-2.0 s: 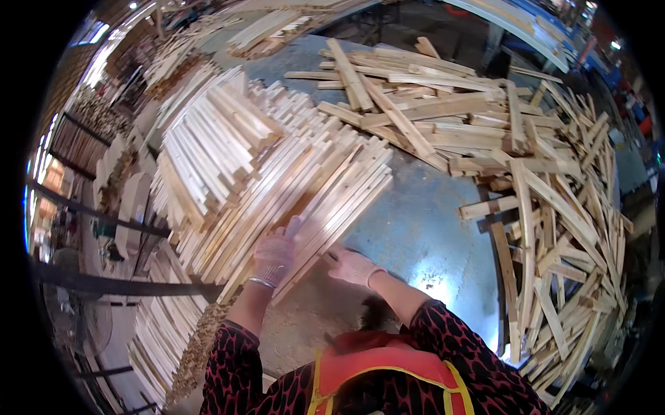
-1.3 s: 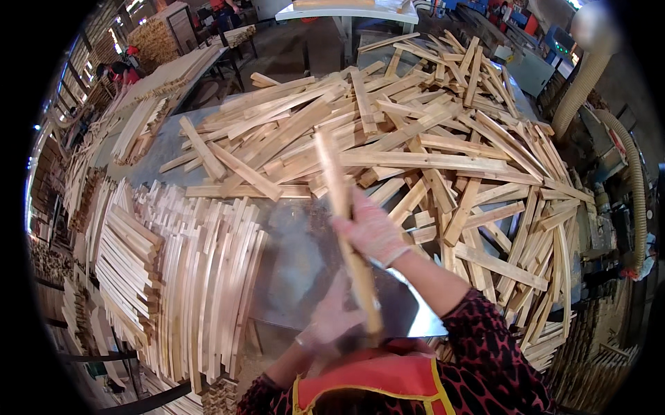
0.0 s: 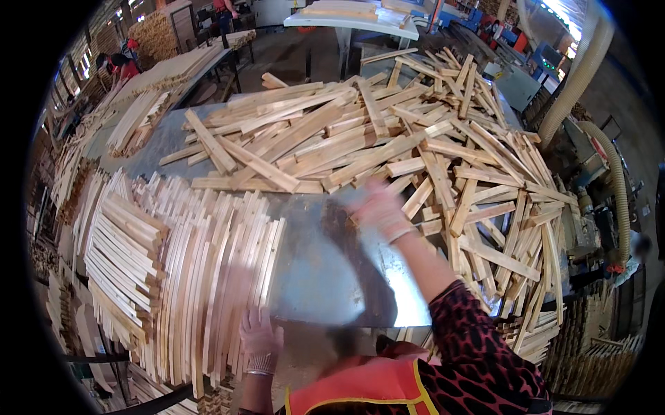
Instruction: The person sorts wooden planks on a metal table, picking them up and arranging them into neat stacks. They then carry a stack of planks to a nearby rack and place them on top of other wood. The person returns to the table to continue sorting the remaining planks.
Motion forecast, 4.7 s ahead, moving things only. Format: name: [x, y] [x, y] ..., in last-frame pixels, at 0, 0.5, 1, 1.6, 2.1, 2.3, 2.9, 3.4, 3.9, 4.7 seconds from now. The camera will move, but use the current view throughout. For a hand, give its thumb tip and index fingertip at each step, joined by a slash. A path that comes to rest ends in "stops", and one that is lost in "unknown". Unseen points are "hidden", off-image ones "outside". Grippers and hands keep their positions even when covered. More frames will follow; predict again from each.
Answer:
pale wooden slat: [442, 202] [436, 242] [360, 236] [224, 267] hidden hidden hidden hidden hidden hidden
pale wooden slat: hidden [451, 217] [448, 214] [391, 241] [260, 263] [270, 275] [262, 257] [260, 260] hidden hidden
pale wooden slat: [258, 164] [258, 164] [258, 164] [258, 164] [258, 164] [258, 164] [258, 164] [278, 174] [309, 270] [280, 269]
left hand: [281, 330]/[263, 308] [362, 309]/[359, 283] [322, 292]/[319, 290] [234, 304]/[215, 283] [207, 327]/[197, 301] [215, 336]/[207, 315] [257, 317]/[245, 296] [252, 316]/[245, 294] [290, 293]/[272, 280] [274, 307]/[268, 292]
right hand: [354, 203]/[363, 195] [428, 318]/[420, 301] [441, 207]/[448, 190] [386, 248]/[389, 225] [262, 266]/[252, 267] [265, 294]/[259, 297] [259, 287]/[253, 283] [312, 206]/[305, 201] [336, 354]/[325, 348] [418, 192]/[427, 174]

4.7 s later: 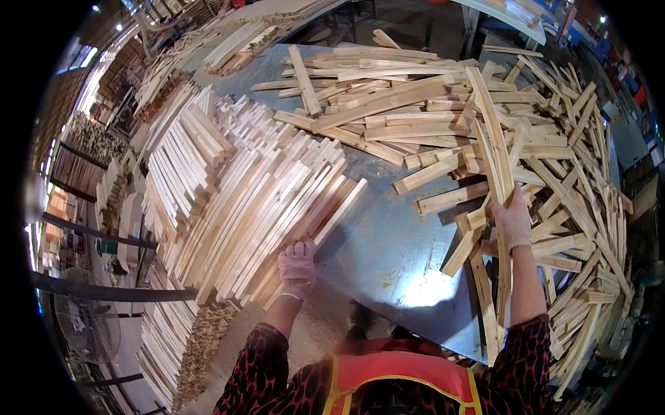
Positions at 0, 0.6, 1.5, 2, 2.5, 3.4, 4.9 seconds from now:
pale wooden slat: [330, 223] [307, 250] hidden hidden hidden hidden hidden
pair of wooden slats: [492, 140] [352, 263] [314, 251] [314, 251] hidden hidden hidden
pale wooden slat: hidden hidden [494, 197] [446, 267] [332, 235] [334, 224] hidden
pale wooden slat: hidden hidden hidden [522, 219] [443, 277] [309, 228] [293, 230]
left hand: [309, 257]/[310, 241] [354, 286]/[349, 266] [370, 302]/[372, 267] [392, 319]/[404, 300] [312, 273]/[311, 256] [331, 271]/[322, 237] [295, 250]/[285, 225]
right hand: [495, 201]/[513, 186] [350, 305]/[368, 286] [469, 269]/[494, 254] [511, 251]/[505, 254] [390, 323]/[388, 308] [361, 317]/[357, 308] [327, 311]/[344, 301]

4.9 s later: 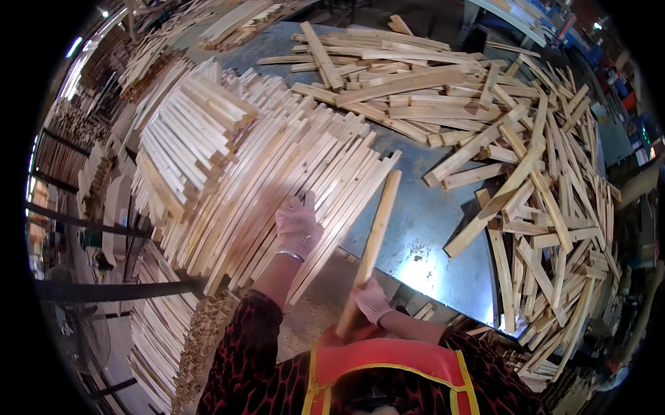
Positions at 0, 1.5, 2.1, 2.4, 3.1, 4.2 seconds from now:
pale wooden slat: [372, 249] [370, 212] [371, 219] hidden hidden hidden
pale wooden slat: hidden [483, 302] [459, 232] [360, 216] hidden hidden
pale wooden slat: hidden hidden hidden [537, 205] [374, 209] hidden
left hand: [319, 224]/[308, 197] [342, 255]/[347, 235] [415, 283]/[409, 268] [328, 245]/[316, 218] [358, 266]/[348, 236] [338, 257]/[341, 236]
right hand: [352, 289]/[365, 278] [418, 297]/[413, 266] [508, 225]/[516, 208] [514, 211]/[524, 194] [371, 226]/[376, 218] [500, 224]/[510, 205]

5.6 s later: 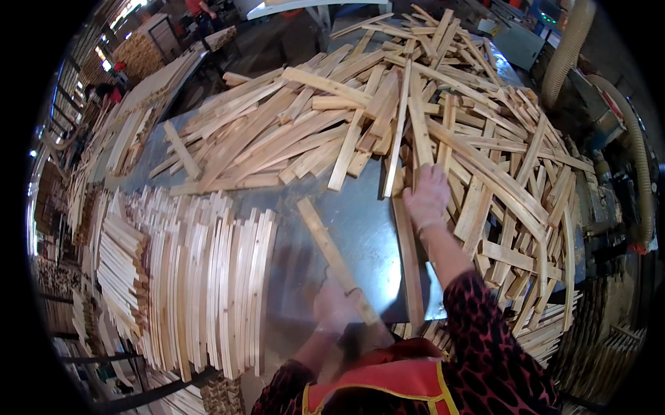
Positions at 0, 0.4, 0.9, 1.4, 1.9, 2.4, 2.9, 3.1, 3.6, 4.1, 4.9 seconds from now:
pale wooden slat: [336, 259] [336, 261] [276, 276] [271, 278] hidden hidden hidden hidden hidden hidden hidden
pale wooden slat: [421, 135] [366, 254] [291, 271] [281, 279] hidden hidden hidden hidden hidden hidden hidden
pale wooden slat: hidden [390, 135] [390, 135] [408, 111] [363, 225] [270, 301] [274, 294] hidden hidden hidden hidden
pale wooden slat: [408, 259] [408, 259] [408, 259] [408, 259] [398, 239] [294, 283] [280, 294] [280, 294] hidden hidden hidden
pale wooden slat: hidden [418, 144] [418, 144] [418, 144] [418, 144] [418, 144] [422, 124] [407, 160] [382, 230] [280, 300] hidden
pale wooden slat: hidden hidden hidden [443, 161] [443, 161] [443, 161] [443, 161] [443, 161] [441, 177] [298, 282] [287, 294]
pale wooden slat: hidden hidden hidden hidden hidden hidden hidden hidden hidden [468, 212] [396, 265]
left hand: [356, 291]/[336, 275] [330, 315]/[312, 291] [285, 327]/[268, 305] [284, 313]/[269, 296] [346, 287]/[333, 265] [254, 338]/[244, 322] [251, 332]/[223, 312] [309, 320]/[285, 294] [365, 303]/[352, 282] [316, 348]/[297, 325] [363, 318]/[350, 293]
right hand: [407, 193]/[421, 170] [369, 274]/[378, 247] [285, 309]/[293, 297] [383, 174]/[403, 158] [392, 263]/[403, 237] [298, 307]/[306, 287] [411, 176]/[423, 163] [398, 220]/[409, 199] [428, 193]/[445, 173] [306, 318]/[319, 298] [474, 197]/[477, 189]

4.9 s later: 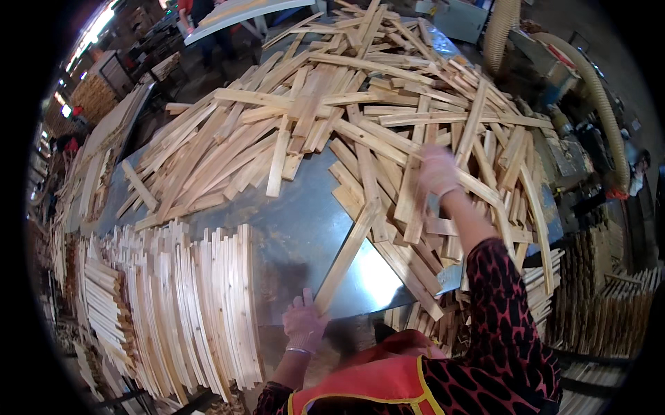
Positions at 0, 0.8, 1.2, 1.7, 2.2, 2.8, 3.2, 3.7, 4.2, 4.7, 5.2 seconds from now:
pale wooden slat: [346, 257] [258, 293] [258, 293] [258, 293] hidden hidden hidden hidden hidden hidden hidden
pale wooden slat: [423, 185] [274, 326] [205, 310] hidden hidden hidden hidden hidden hidden hidden hidden
pale wooden slat: [368, 176] [368, 176] [368, 176] [370, 165] [292, 299] [266, 291] hidden hidden hidden hidden hidden
pale wooden slat: hidden [357, 264] [382, 241] [372, 227] [359, 257] [273, 277] [262, 297] hidden hidden hidden hidden
pale wooden slat: hidden hidden hidden [373, 202] [365, 231] [373, 238] [349, 245] [305, 277] [274, 293] [270, 294] hidden
pale wooden slat: hidden hidden hidden hidden hidden hidden [378, 196] [374, 197] [366, 265] [280, 297] [280, 297]
pale wooden slat: hidden hidden [409, 170] [409, 170] [409, 170] [409, 170] [409, 170] [409, 170] [409, 170] [409, 170] [348, 232]
left hand: [327, 314]/[309, 292] [263, 332]/[258, 329] [218, 341]/[203, 327] [306, 326]/[290, 299] [305, 321]/[299, 314] [286, 323]/[266, 301] [319, 315]/[295, 288] [313, 315]/[295, 289] [283, 321]/[264, 302] [289, 327]/[271, 309] [331, 312]/[312, 295]
right hand: [418, 175]/[420, 167] [294, 316]/[276, 302] [389, 275]/[398, 255] [362, 213]/[376, 197] [379, 277]/[379, 249] [281, 293]/[285, 281] [352, 256]/[361, 238] [394, 227]/[414, 199] [359, 294]/[381, 264] [316, 282]/[321, 268] [337, 299]/[334, 285]

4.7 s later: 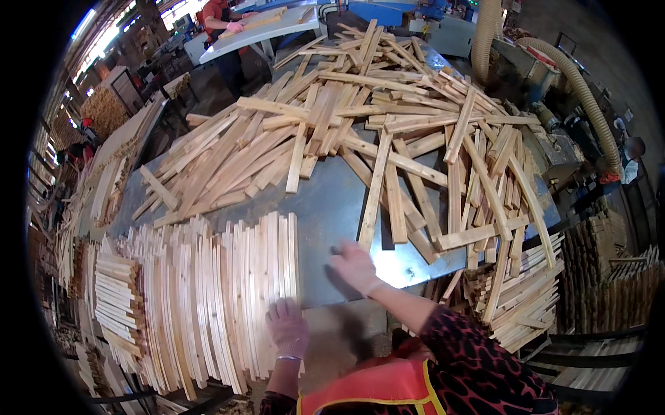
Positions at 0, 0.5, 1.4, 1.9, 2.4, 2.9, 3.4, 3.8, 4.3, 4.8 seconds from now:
pale wooden slat: [374, 192] [355, 215] [294, 268] hidden hidden hidden hidden hidden hidden hidden
pale wooden slat: [395, 197] [395, 197] [359, 245] [297, 271] hidden hidden hidden hidden hidden hidden
pale wooden slat: hidden hidden [394, 184] [357, 231] [313, 260] [303, 279] hidden hidden hidden hidden
pale wooden slat: hidden hidden [383, 179] [383, 179] [385, 184] [350, 225] [307, 265] [315, 270] hidden hidden
pale wooden slat: [420, 192] [420, 192] [420, 192] [420, 192] [420, 192] [414, 185] [362, 253] [271, 286] hidden hidden
pale wooden slat: hidden hidden [384, 200] [384, 200] [384, 200] [384, 200] [384, 200] [377, 199] [313, 275] [321, 259]
left hand: [303, 318]/[286, 300] [344, 295]/[327, 280] [348, 307]/[328, 281] [315, 299]/[296, 280] [314, 301]/[300, 284] [367, 278]/[344, 262] [321, 306]/[309, 292] [264, 318]/[256, 319] [263, 322]/[242, 300] [405, 275]/[396, 249]
right hand: [330, 267]/[334, 256] [349, 282]/[346, 272] [360, 251]/[346, 237] [367, 270]/[377, 246] [393, 207]/[398, 197] [410, 203]/[420, 188] [368, 267]/[368, 250] [370, 233]/[372, 211] [327, 319]/[323, 299] [468, 215]/[470, 203]

